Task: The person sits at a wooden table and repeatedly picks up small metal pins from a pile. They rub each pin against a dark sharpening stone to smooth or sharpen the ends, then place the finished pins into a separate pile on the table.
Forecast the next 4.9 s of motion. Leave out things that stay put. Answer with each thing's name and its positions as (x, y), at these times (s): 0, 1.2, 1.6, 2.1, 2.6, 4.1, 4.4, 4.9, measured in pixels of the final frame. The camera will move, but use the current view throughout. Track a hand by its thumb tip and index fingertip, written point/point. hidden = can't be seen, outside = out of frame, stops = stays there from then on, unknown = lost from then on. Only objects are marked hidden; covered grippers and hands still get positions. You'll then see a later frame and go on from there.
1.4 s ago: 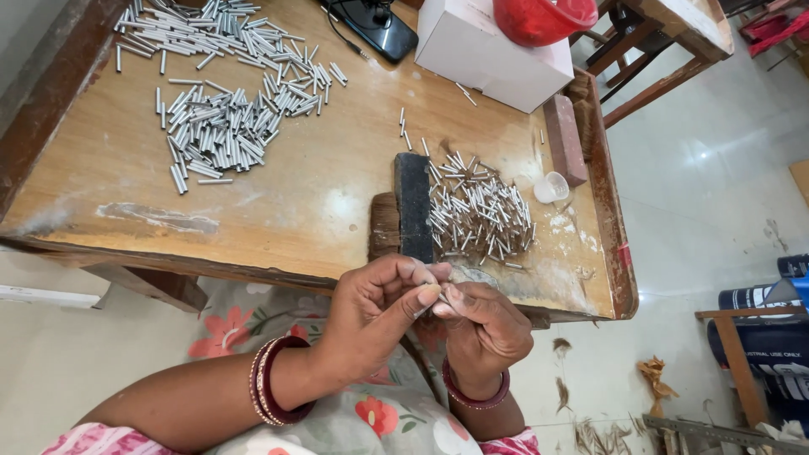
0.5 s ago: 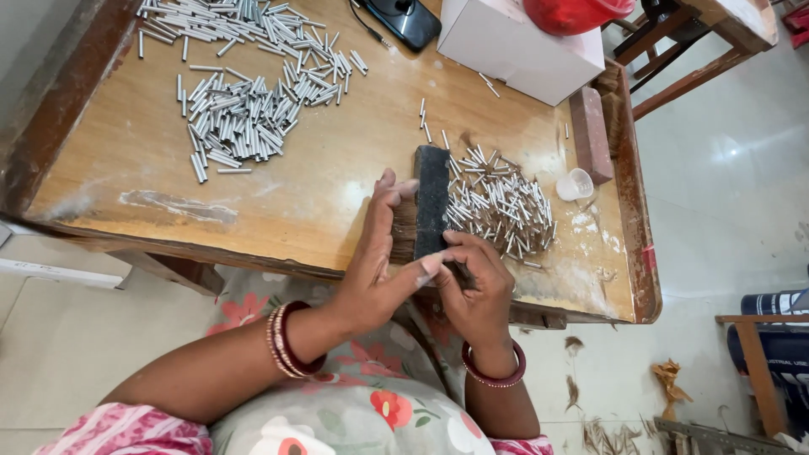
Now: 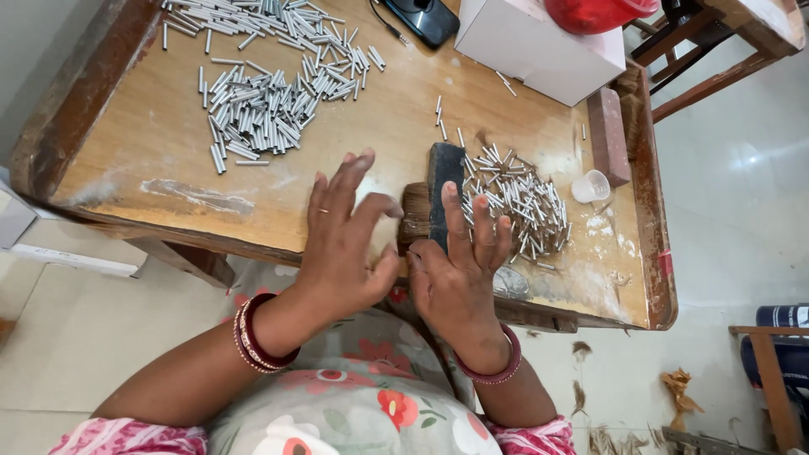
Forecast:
tuft of brown bristles: hidden (451, 284) (457, 286) (449, 285) (479, 276) (485, 297) (483, 300) hidden
left hand: (386, 239)/(386, 199) (450, 283)/(437, 287) (446, 279)/(433, 287) (443, 278)/(432, 274) (306, 120)/(304, 114) (455, 285)/(458, 280) (457, 289)/(458, 289) (453, 288)/(459, 287)
right hand: (415, 252)/(419, 252) (459, 281)/(459, 277) (452, 298)/(470, 259) (463, 284)/(465, 280) (495, 280)/(499, 271) (485, 295)/(502, 295) (477, 297)/(496, 291) (467, 292)/(481, 291)

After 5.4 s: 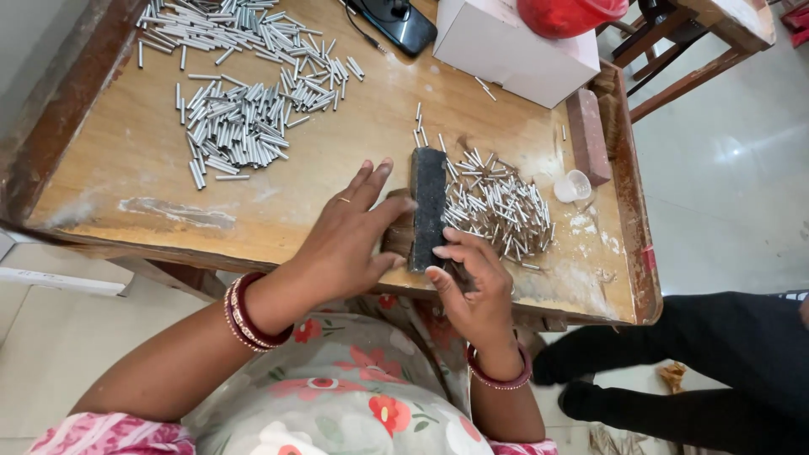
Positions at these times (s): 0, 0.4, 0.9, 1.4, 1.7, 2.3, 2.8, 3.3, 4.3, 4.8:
tuft of brown bristles: hidden hidden hidden (428, 274) (436, 281) (438, 283) (464, 276) (459, 273) (467, 289) (472, 299)
left hand: (399, 265)/(410, 201) (382, 231)/(352, 170) (387, 264)/(382, 244) (410, 269)/(400, 256) (435, 282)/(422, 285) (430, 284)/(418, 292) (332, 155)/(337, 147) (399, 200)/(414, 187) (446, 281)/(450, 280) (442, 286)/(447, 283)
right hand: (430, 268)/(442, 249) (410, 267)/(418, 258) (400, 255)/(403, 249) (442, 278)/(451, 271) (439, 284)/(441, 273) (435, 307)/(442, 271) (483, 288)/(483, 276) (478, 281)/(478, 274) (455, 290)/(474, 284) (460, 303)/(483, 286)

